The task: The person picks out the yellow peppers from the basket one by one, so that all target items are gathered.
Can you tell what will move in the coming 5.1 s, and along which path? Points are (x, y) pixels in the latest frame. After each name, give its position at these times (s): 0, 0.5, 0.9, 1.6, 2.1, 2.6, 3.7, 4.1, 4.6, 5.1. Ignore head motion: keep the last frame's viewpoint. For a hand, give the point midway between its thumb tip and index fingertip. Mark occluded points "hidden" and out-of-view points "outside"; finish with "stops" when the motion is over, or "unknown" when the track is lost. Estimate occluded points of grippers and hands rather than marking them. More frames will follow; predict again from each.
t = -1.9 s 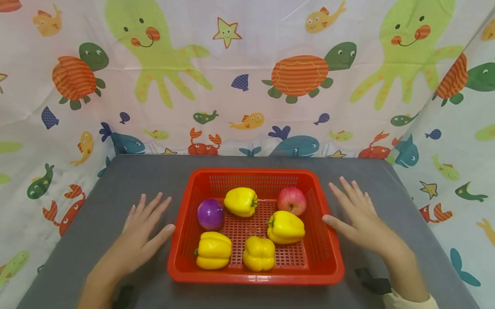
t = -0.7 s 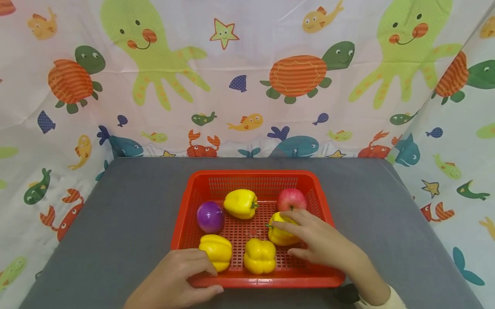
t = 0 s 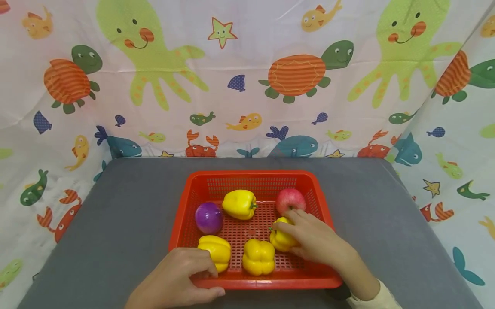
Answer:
yellow bell pepper: (285, 234) (285, 238) (292, 232) (309, 212) (334, 187) (344, 179) (335, 185) (333, 187) stops
right hand: (280, 238) (283, 239) (292, 235) (310, 214) (336, 189) (346, 178) (338, 186) (335, 184) (333, 185) (332, 189)

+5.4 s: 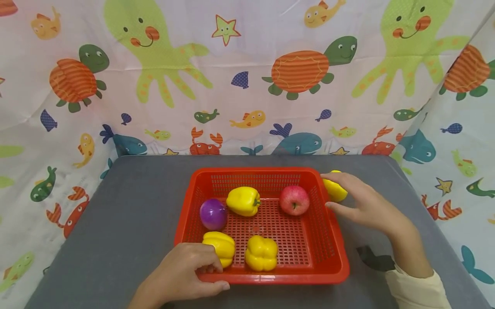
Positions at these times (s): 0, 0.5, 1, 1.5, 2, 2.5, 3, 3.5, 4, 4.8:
yellow bell pepper: (261, 253) (261, 253) (261, 253) (261, 253) (258, 257) (257, 255) (255, 241) (258, 238) (260, 245) (265, 249)
right hand: (325, 193) (288, 209) (268, 237) (257, 256) (256, 259) (260, 253) (259, 244) (261, 240) (260, 245) (264, 250)

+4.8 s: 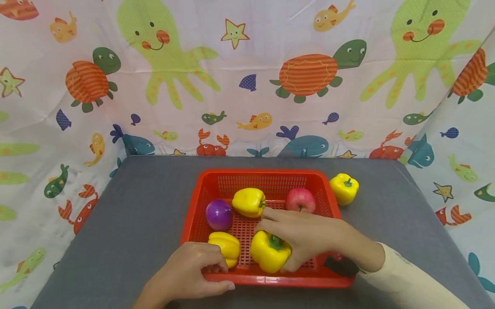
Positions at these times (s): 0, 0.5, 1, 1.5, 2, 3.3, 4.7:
yellow bell pepper: (271, 251) (285, 243) (306, 226) (322, 214) (351, 200) (384, 192) (370, 191)
right hand: (270, 252) (281, 243) (299, 229) (315, 217) (346, 204) (377, 193) (364, 191)

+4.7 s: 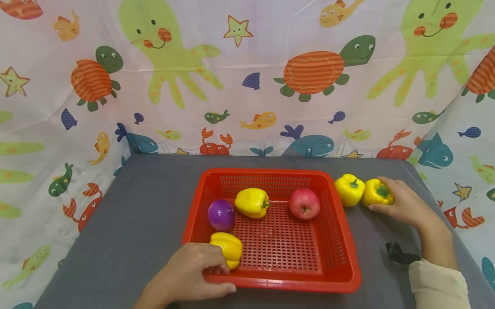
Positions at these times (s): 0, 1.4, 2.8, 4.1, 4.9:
yellow bell pepper: (251, 203) (251, 203) (253, 204) (258, 221) (257, 229)
right hand: (371, 193) (314, 181) (261, 204) (256, 220) (262, 229)

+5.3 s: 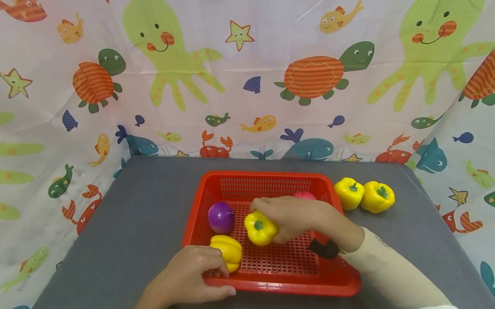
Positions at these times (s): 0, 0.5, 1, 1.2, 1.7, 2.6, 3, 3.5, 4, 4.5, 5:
yellow bell pepper: (261, 227) (279, 220) (296, 220) (304, 218) (328, 213) (364, 205) (379, 202) (397, 198) (407, 197) (416, 197) (421, 203)
right hand: (264, 228) (280, 222) (298, 220) (305, 219) (326, 216) (362, 208) (375, 204) (395, 197) (405, 195) (412, 193) (418, 200)

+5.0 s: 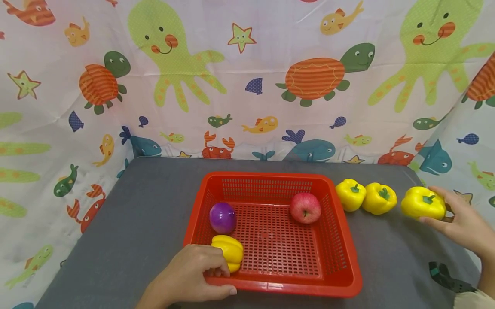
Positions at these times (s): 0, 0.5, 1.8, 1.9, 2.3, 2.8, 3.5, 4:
yellow bell pepper: (423, 204) (418, 209) (412, 205) stops
right hand: (420, 201) (416, 206) (415, 194) (408, 189) (353, 188) (275, 204) (231, 250) (224, 259)

